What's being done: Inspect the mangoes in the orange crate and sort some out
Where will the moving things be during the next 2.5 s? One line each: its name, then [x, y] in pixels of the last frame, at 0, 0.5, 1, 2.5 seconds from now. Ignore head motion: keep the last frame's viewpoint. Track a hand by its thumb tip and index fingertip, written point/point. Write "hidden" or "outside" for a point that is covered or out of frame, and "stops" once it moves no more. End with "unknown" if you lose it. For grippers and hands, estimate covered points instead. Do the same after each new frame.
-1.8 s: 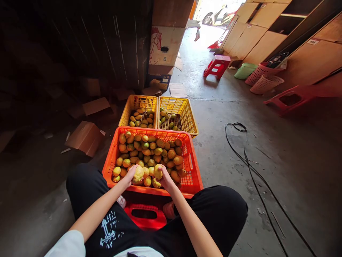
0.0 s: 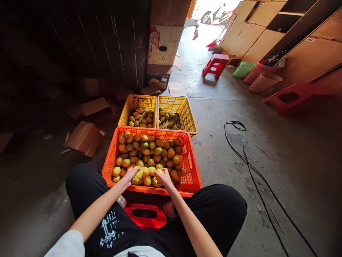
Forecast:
left hand: [141, 167]/[139, 169] [136, 162]/[137, 164] [135, 164]/[140, 165] [138, 161]/[139, 165]

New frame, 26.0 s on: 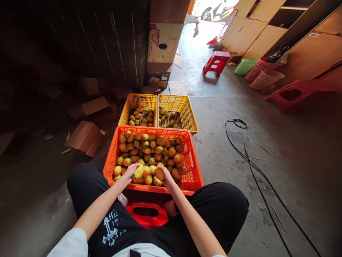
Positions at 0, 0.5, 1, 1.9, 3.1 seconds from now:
left hand: [142, 164]/[139, 166] [137, 160]/[140, 160] [144, 165]/[139, 164] [135, 161]/[140, 164] [136, 160]/[142, 161]

